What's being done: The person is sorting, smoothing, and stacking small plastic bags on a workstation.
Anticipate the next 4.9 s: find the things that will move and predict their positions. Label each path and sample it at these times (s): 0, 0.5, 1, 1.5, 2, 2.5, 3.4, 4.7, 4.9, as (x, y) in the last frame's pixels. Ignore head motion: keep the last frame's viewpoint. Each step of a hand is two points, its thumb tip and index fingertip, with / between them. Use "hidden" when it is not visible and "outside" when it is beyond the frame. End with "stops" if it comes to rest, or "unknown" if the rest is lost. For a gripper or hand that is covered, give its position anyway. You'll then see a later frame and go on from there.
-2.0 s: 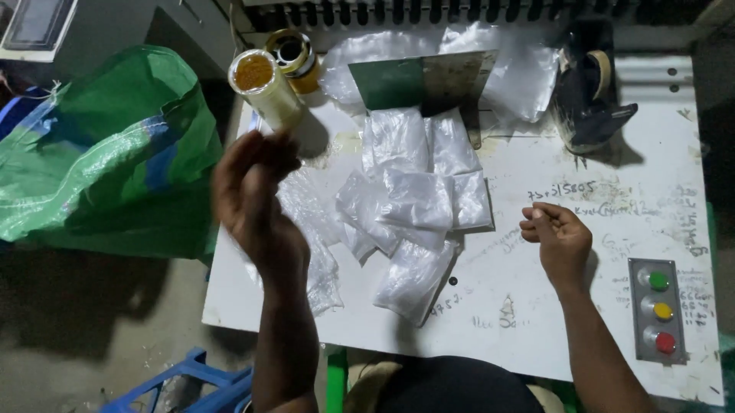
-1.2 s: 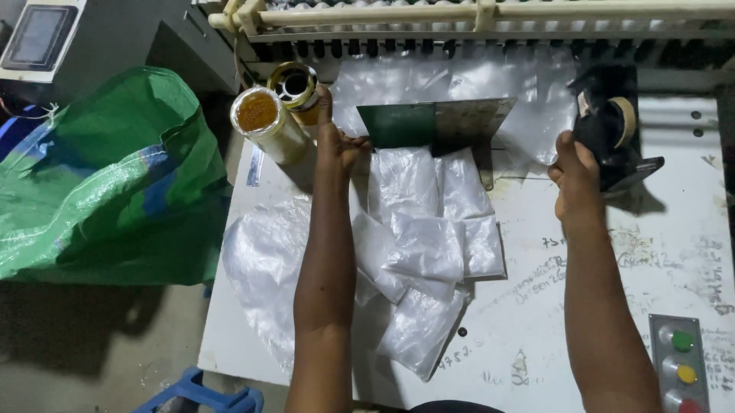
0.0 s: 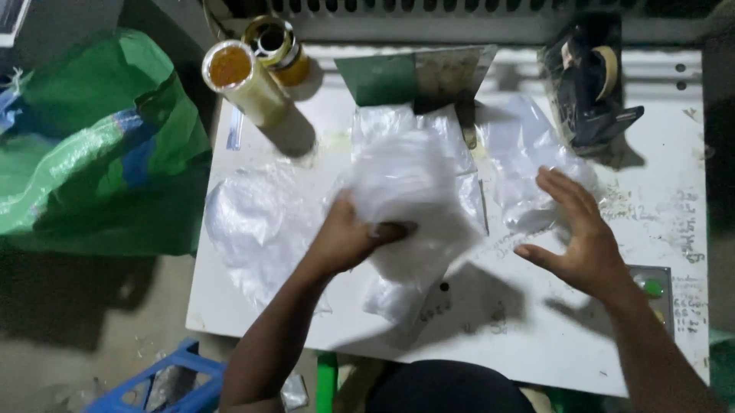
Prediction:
stack of clear plastic bags: (411, 201) (510, 304) (509, 297) (500, 282) (507, 291) (525, 279) (630, 332) (548, 307) (554, 295)
single clear plastic bag: hidden hidden hidden hidden hidden (272, 253) (531, 291) (526, 274) (535, 258)
left hand: (414, 230)/(401, 184) (526, 295)/(504, 281) (490, 312)/(491, 303) (473, 270)/(461, 240) (504, 299)/(493, 285) (326, 257)/(317, 250) (500, 253)/(531, 279) (511, 287)/(516, 282) (529, 296)/(548, 284)
right hand: (518, 255)/(530, 187) (529, 291)/(524, 285) (524, 331)/(521, 303) (499, 313)/(492, 282) (507, 308)/(510, 294) (519, 294)/(540, 280) (642, 339)/(656, 327) (559, 318)/(556, 304) (560, 303)/(557, 291)

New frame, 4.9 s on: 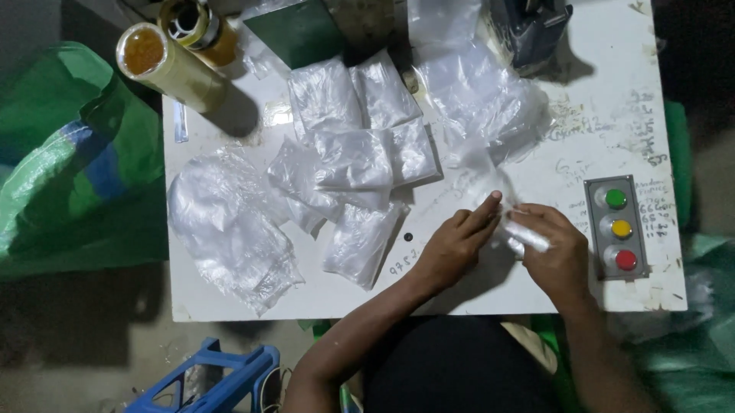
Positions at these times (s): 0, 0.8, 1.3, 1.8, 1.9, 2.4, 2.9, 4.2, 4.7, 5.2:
stack of clear plastic bags: (511, 224) (511, 188) (464, 225) (458, 204) (457, 214) (462, 256) (466, 281) (437, 197) (449, 238) (337, 153)
stack of clear plastic bags: (482, 103) (482, 103) (482, 103) (482, 103) (482, 103) (482, 103) (482, 103) (482, 103) (482, 103) (466, 110)
single clear plastic bag: (482, 189) (511, 188) (464, 225) (458, 204) (457, 214) (462, 256) (466, 281) (437, 197) (449, 238) (337, 153)
left hand: (481, 228)/(496, 212) (507, 248)/(509, 245) (473, 262)/(474, 227) (475, 240)/(473, 196) (481, 243)/(481, 225) (438, 234)/(438, 214) (456, 259)/(453, 248) (442, 212)/(438, 210) (438, 207)/(438, 212) (305, 188)/(274, 170)
right hand: (515, 230)/(508, 218) (517, 230)/(509, 231) (510, 219)/(508, 208) (495, 207)/(481, 190) (531, 198)/(518, 170) (496, 246)/(499, 224) (477, 256)/(477, 252) (529, 110)/(531, 114) (462, 217)/(475, 237) (458, 108)/(493, 60)

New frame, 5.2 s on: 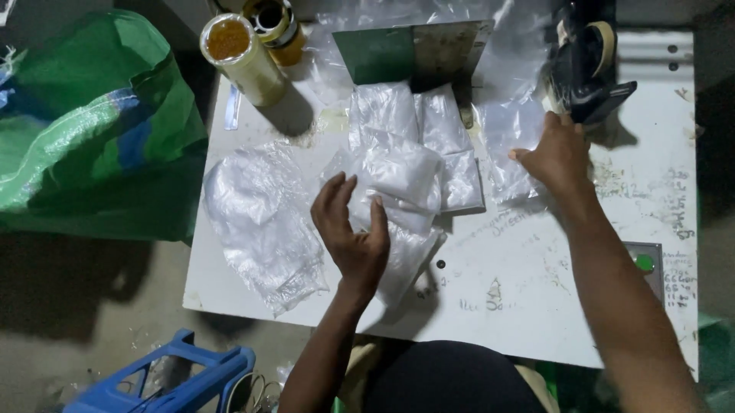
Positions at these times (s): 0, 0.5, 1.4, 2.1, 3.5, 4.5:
stack of clear plastic bags: (519, 155) (533, 222) (524, 263) (522, 231) (669, 271) (572, 288)
single clear plastic bag: hidden hidden hidden hidden (515, 238) (537, 253)
left hand: (374, 200)/(353, 178) (516, 232)/(483, 193) (510, 268)/(512, 269) (533, 250)/(507, 237) (501, 252)/(500, 255) (498, 247)/(496, 253)
right hand: (511, 152)/(552, 116) (523, 225)/(524, 207) (531, 292)/(523, 275) (523, 251)/(528, 235) (666, 280)/(666, 272) (592, 306)/(587, 272)

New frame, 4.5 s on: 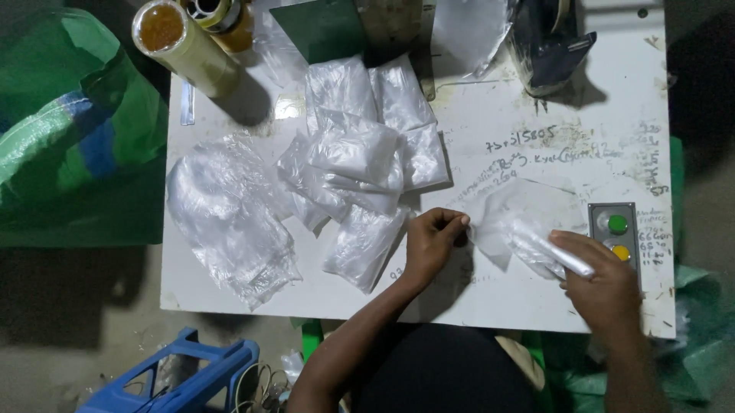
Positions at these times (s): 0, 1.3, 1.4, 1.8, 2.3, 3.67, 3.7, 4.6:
stack of clear plastic bags: (546, 250) (547, 227) (548, 219) (526, 189) (487, 229) (469, 266) (469, 267) (464, 272)
single clear plastic bag: (505, 218) (533, 187) (541, 201) (526, 189) (487, 229) (469, 266) (469, 267) (464, 272)
left hand: (466, 215)/(465, 222) (510, 226)/(526, 215) (509, 228)/(515, 219) (534, 254)/(536, 247) (505, 225)/(513, 196) (476, 243)/(469, 217) (475, 247)/(471, 223) (458, 253)/(453, 258)
right hand: (564, 267)/(558, 233) (543, 234)/(543, 219) (557, 229)/(560, 222) (546, 217)/(550, 224) (529, 224)/(518, 231) (495, 248)/(495, 229) (493, 250)/(492, 236) (507, 218)/(498, 214)

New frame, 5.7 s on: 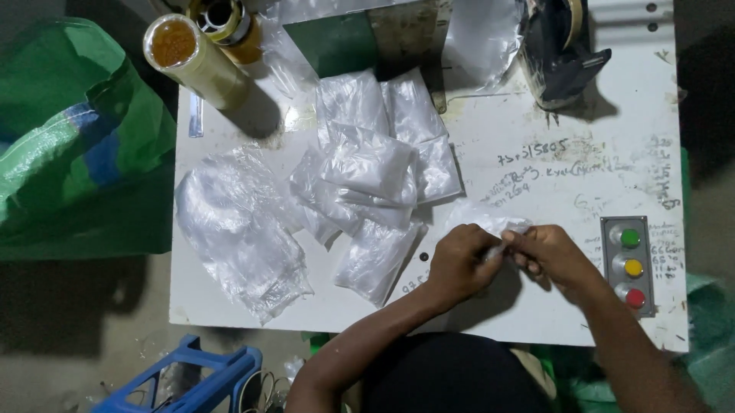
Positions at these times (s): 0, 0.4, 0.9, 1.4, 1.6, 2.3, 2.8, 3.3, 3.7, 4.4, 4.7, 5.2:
stack of clear plastic bags: (488, 227) (497, 236) (379, 103) (387, 103) stops
single clear plastic bag: (488, 227) (497, 236) (379, 103) (387, 103) stops
stack of clear plastic bags: hidden hidden (270, 8) (270, 8) (270, 8) (270, 8) outside (258, 80) (467, 272) (492, 273) (490, 250) (483, 247)
stack of clear plastic bags: hidden hidden (482, 24) (482, 24) (482, 24) (482, 24) (463, 32) (487, 122) (505, 141) stops
left hand: (500, 248)/(494, 249) (461, 249)/(460, 245) (450, 303)/(453, 290) (245, 106)/(256, 112) (247, 51)/(254, 49) outside/(284, 19) (314, 19)/(318, 17) (309, 122)/(284, 95) (476, 229)/(473, 216) (463, 278)/(462, 262) (456, 264)/(447, 247) (454, 264)/(430, 244)
right hand: (503, 232)/(515, 259) (500, 256)/(479, 241) (384, 123)/(388, 89) (493, 148)/(494, 139) (495, 152)/(494, 145) (518, 2)/(519, 24) (457, 28)/(477, 13) (480, 185)/(479, 129) (480, 254)/(474, 240) (506, 269)/(503, 243) (497, 287)/(538, 249) (475, 261)/(480, 242)

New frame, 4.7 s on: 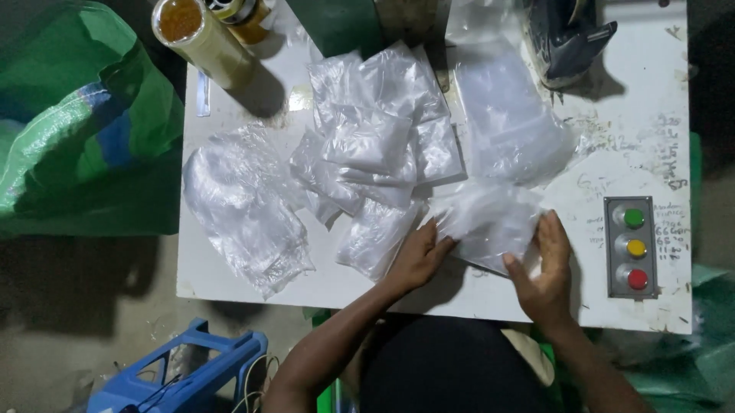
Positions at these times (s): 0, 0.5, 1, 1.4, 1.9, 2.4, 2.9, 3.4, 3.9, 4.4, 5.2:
stack of clear plastic bags: (490, 224) (484, 221) (463, 247) (495, 232) (529, 248) (535, 257) (570, 255) (526, 250) (507, 238) (480, 208) (480, 218)
single clear plastic bag: hidden hidden hidden (251, 226) (374, 222) (501, 228) (486, 228) (481, 230) (501, 220) (479, 208) (481, 218)
left hand: (457, 240)/(449, 225) (454, 239)/(432, 222) (461, 233)/(456, 222) (251, 218)/(240, 223) (366, 234)/(378, 238) (478, 235)/(478, 227) (470, 227)/(456, 234) (476, 234)/(464, 231) (470, 227)/(483, 217) (516, 242)/(515, 237) (496, 227)/(494, 190)
right hand: (497, 263)/(539, 225) (476, 239)/(481, 220) (470, 254)/(484, 218) (500, 236)/(508, 219) (537, 251)/(546, 231) (562, 299)/(533, 253) (569, 271)/(564, 244) (526, 259)/(533, 239) (516, 259)/(497, 238) (503, 229)/(508, 229) (527, 255)/(512, 219)

